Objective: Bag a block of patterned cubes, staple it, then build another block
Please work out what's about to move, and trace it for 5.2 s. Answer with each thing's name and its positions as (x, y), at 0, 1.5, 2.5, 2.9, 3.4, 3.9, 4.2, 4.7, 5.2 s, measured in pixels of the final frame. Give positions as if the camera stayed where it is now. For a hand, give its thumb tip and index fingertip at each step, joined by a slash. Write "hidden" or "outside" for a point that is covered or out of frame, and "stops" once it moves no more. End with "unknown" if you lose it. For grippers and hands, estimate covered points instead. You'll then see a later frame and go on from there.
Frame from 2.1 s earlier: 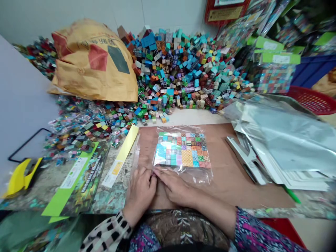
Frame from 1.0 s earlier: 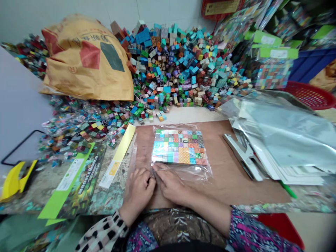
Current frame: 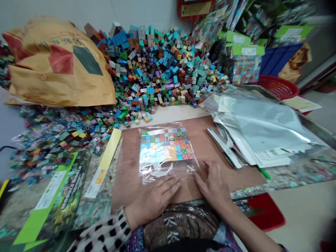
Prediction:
left hand: (171, 195)/(181, 186) (190, 174)/(196, 168) (190, 174)/(196, 168) (190, 176)/(196, 165) (187, 176)/(195, 163) (188, 174)/(195, 160) (188, 174)/(194, 160) (186, 176)/(195, 163) (187, 177)/(196, 165)
right hand: (197, 172)/(203, 162) (197, 173)/(197, 178) (197, 175)/(197, 180) (197, 172)/(198, 176) (198, 166)/(194, 169) (197, 169)/(192, 171) (198, 170)/(192, 172) (198, 155)/(198, 158) (182, 118)/(185, 124)

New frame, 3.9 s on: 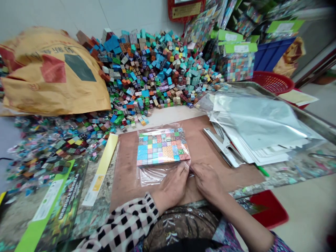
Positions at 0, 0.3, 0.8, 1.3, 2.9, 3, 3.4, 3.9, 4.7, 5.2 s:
right hand: (195, 171)/(190, 173) (195, 172)/(190, 174) (195, 156)/(195, 160) (178, 120)/(181, 125) (178, 124)/(179, 123) (179, 124)/(180, 124) (184, 126)/(185, 126) (183, 129)/(183, 133) (184, 132)/(187, 135) (193, 139)/(192, 142)

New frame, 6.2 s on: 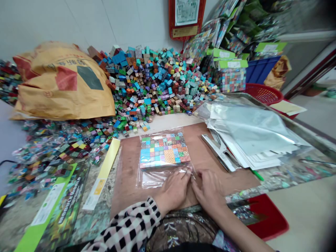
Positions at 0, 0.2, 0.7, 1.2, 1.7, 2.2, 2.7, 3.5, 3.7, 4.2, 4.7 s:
left hand: (186, 183)/(192, 169) (185, 181)/(191, 169) (184, 176)/(193, 166) (182, 175)/(191, 164) (182, 176)/(189, 166) (144, 182)/(140, 176) (137, 179)/(138, 187) (142, 173)/(137, 176) (140, 174)/(136, 179) (135, 177)/(137, 182) (134, 178)/(137, 183)
right hand: (194, 179)/(197, 174) (194, 175)/(193, 177) (192, 175)/(191, 177) (189, 173)/(189, 178) (190, 175)/(191, 180) (182, 190)/(179, 191) (150, 190)/(141, 181) (158, 186)/(151, 174) (152, 185)/(142, 176) (149, 182)/(136, 172) (149, 181)/(136, 173)

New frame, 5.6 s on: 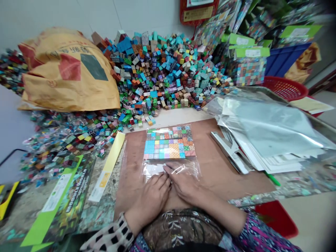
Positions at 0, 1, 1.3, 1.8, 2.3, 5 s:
left hand: (167, 188)/(171, 180) (162, 189)/(168, 182) (175, 193)/(177, 179) (174, 194)/(177, 179) (175, 195)/(178, 180) (166, 196)/(166, 184)
right hand: (171, 177)/(162, 168) (176, 180)/(168, 173) (174, 174)/(168, 165) (174, 171)/(169, 160) (165, 170)/(159, 162) unknown

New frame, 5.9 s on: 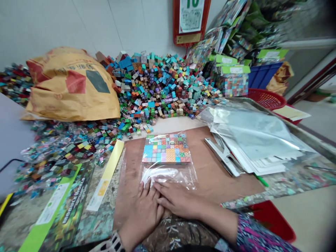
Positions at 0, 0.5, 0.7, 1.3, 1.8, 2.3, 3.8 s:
left hand: (161, 202)/(163, 186) (177, 185)/(185, 176) (183, 182)/(191, 171) (185, 180)/(193, 171) (184, 175)/(195, 167) stops
right hand: (158, 202)/(151, 187) (195, 180)/(197, 172) (196, 179)/(194, 171) (191, 175)/(190, 172) (194, 180)/(191, 178) (193, 184)/(187, 182) (195, 186)/(190, 187)

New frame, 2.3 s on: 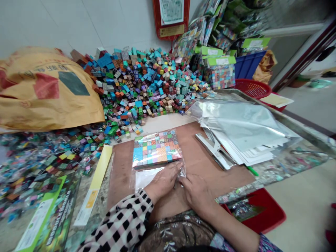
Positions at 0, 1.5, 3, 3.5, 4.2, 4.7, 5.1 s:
left hand: (177, 172)/(185, 164) (175, 173)/(184, 165) (167, 169)/(172, 164) (169, 167)/(173, 163) (169, 165)/(174, 163) (169, 165)/(173, 162) (164, 175)/(167, 167)

